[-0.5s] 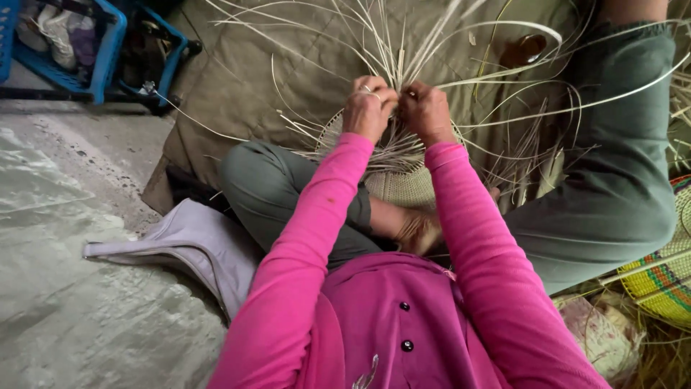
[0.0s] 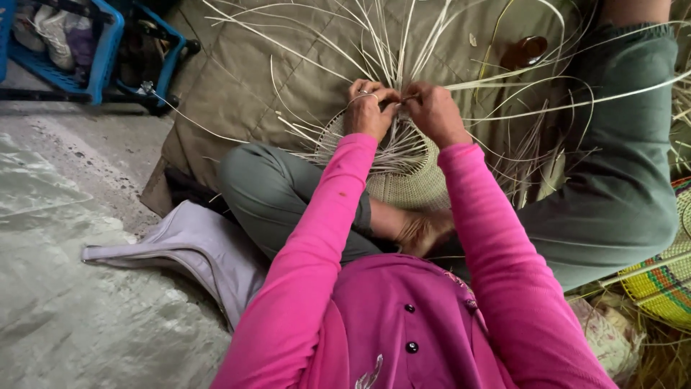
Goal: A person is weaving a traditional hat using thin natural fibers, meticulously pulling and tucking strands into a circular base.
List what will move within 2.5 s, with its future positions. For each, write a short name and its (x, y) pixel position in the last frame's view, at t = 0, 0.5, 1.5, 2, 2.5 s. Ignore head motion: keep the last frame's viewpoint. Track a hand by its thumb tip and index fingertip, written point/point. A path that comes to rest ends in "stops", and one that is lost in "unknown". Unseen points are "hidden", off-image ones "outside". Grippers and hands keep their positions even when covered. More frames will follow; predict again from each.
long pale weaving fibers: (480, 83) (474, 86) (480, 85) (476, 117) (477, 122)
right hand: (405, 102)/(406, 97) (420, 105)/(430, 111) (416, 91)/(418, 98) (407, 105)/(410, 106) (402, 106)/(402, 107)

